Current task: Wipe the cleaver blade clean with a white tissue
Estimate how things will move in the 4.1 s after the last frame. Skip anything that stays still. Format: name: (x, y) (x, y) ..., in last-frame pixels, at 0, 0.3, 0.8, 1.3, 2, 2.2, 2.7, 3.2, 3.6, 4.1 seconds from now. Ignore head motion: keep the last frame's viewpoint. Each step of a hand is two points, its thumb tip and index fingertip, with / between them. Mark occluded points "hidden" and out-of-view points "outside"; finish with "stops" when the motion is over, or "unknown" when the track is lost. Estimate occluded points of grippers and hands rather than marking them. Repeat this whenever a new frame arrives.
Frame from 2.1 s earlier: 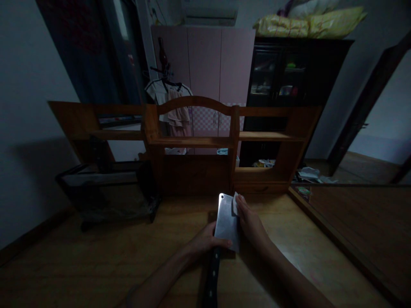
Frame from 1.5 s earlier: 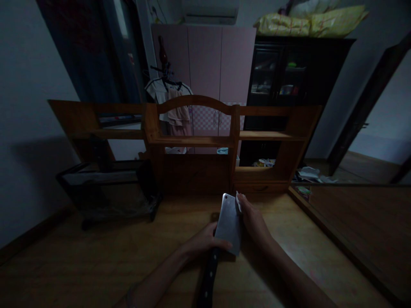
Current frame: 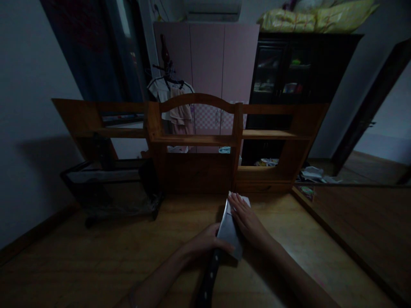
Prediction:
steel cleaver with black handle: (227, 237) (228, 238) (228, 238) (227, 234) (224, 233) (222, 235) (226, 234) (226, 231) (221, 230) (221, 229)
white tissue: (238, 202) (236, 201) (233, 202) (231, 202) (216, 216) (222, 210) (231, 200) (233, 199) (225, 206) (222, 212)
left hand: (235, 253)/(237, 235) (234, 255)/(237, 238) (234, 256)/(236, 238) (234, 251)/(238, 233) (232, 245)/(236, 224) (235, 251)/(238, 233) (234, 250)/(237, 230) (233, 244)/(235, 225) (234, 239)/(235, 222) (233, 238)/(232, 224)
right hand: (234, 212)/(229, 197) (240, 207)/(237, 193) (236, 210)/(228, 200) (231, 214)/(229, 197) (222, 230)/(213, 213) (224, 225)/(217, 208) (232, 212)/(227, 197) (238, 209)/(233, 197) (228, 222)/(219, 207) (228, 225)/(217, 214)

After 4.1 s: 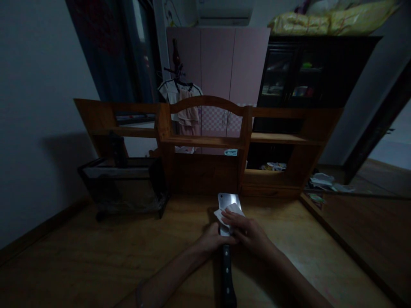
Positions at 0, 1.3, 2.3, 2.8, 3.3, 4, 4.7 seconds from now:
white tissue: (227, 215) (231, 216) (222, 221) (230, 214) (231, 213) (234, 221) (225, 226)
left hand: (238, 242)/(238, 228) (237, 240)/(237, 222) (224, 211)/(233, 220) (225, 211)/(236, 213) (223, 208)/(238, 212) (222, 209)/(238, 213) (222, 210)/(236, 220)
right hand: (233, 229)/(223, 217) (234, 228)/(225, 216) (226, 235)/(216, 224) (230, 228)/(222, 215) (234, 224)/(227, 212) (239, 217)/(233, 223) (235, 238)/(225, 234)

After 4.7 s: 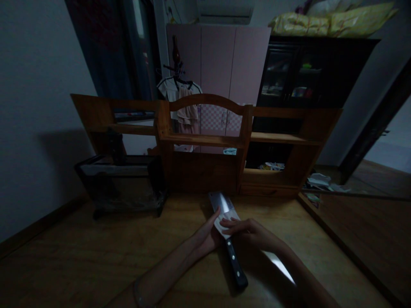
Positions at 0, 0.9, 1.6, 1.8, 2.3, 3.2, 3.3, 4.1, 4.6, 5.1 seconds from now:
white tissue: (224, 224) (241, 207) (219, 222) (220, 226) (235, 228) (229, 224) (231, 223) (241, 201) (242, 197) (232, 209)
left hand: (221, 208)/(235, 218) (220, 208)/(235, 213) (216, 205)/(233, 213) (214, 206)/(231, 218) (216, 205)/(236, 213) (216, 206)/(234, 216) (216, 205)/(235, 214) (236, 250)/(240, 238) (237, 246)/(239, 229) (233, 231)/(233, 219)
right hand: (234, 237)/(224, 233) (250, 216)/(239, 212) (232, 235)/(218, 225) (232, 236)/(219, 228) (248, 235)/(236, 236) (239, 230)/(228, 225) (240, 228)/(229, 223) (245, 210)/(241, 200) (249, 207)/(243, 195) (240, 217)/(231, 209)

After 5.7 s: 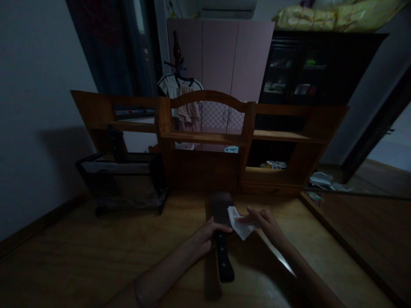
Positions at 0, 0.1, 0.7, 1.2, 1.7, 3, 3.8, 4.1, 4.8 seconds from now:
steel cleaver with black handle: (222, 222) (222, 221) (229, 229) (221, 221) (222, 222) (224, 225) (222, 222) (227, 226) (230, 233)
white tissue: (240, 222) (238, 221) (239, 198) (232, 214) (246, 229) (234, 208) (241, 234) (240, 197) (233, 196)
left hand: (232, 232)/(232, 215) (233, 233)/(232, 216) (232, 245)/(237, 225) (230, 236)/(231, 218) (230, 235)/(230, 220) (232, 241)/(234, 219) (230, 234)/(231, 220) (232, 244)/(236, 223) (235, 251)/(245, 228)
right hand: (248, 209)/(239, 219) (247, 210)/(238, 217) (245, 211)/(239, 198) (243, 213)/(234, 213) (256, 208)/(247, 225) (242, 213)/(235, 208) (249, 214)/(240, 227) (248, 212)/(242, 199) (232, 217)/(232, 196)

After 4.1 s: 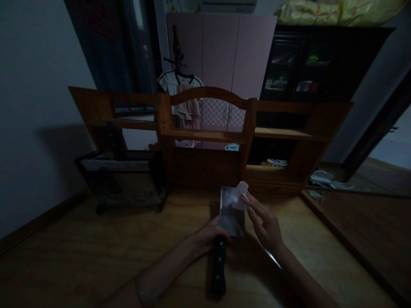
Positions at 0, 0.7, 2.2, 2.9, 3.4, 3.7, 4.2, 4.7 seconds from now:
white tissue: (240, 195) (234, 194) (225, 216) (233, 197) (235, 200) (237, 196) (228, 208) (231, 218)
left hand: (232, 242)/(236, 220) (235, 249)/(245, 225) (241, 245)/(245, 228) (241, 250)/(247, 220) (241, 247)/(246, 221) (241, 251)/(245, 217) (240, 249)/(246, 231) (240, 249)/(245, 227)
right hand: (249, 210)/(242, 197) (233, 215)/(233, 194) (238, 215)/(227, 215) (230, 222)/(230, 199) (233, 220)/(230, 201) (233, 221)/(235, 198) (232, 224)/(223, 209) (235, 215)/(233, 222)

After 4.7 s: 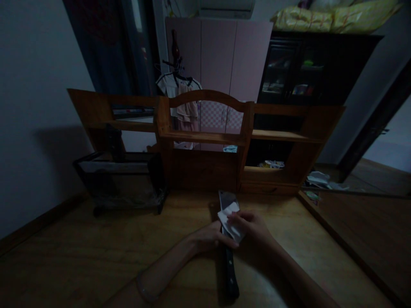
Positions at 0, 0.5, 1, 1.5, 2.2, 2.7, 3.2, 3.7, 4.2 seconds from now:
steel cleaver with black handle: (227, 232) (225, 231) (227, 230) (226, 230) (226, 229) (227, 231) (221, 230) stops
white tissue: (230, 219) (227, 211) (230, 207) (223, 212) (228, 210) (226, 222) (229, 223) (232, 217) (221, 216)
left hand: (238, 249)/(243, 228) (238, 249)/(244, 218) (238, 249)/(239, 211) unknown
right hand: (234, 216)/(231, 223) (228, 226)/(224, 206) (232, 222)/(231, 202) (225, 230)/(219, 211) (231, 225)/(224, 208) (232, 232)/(219, 226) (239, 235)/(228, 239) (242, 221)/(235, 226) (227, 231)/(216, 217)

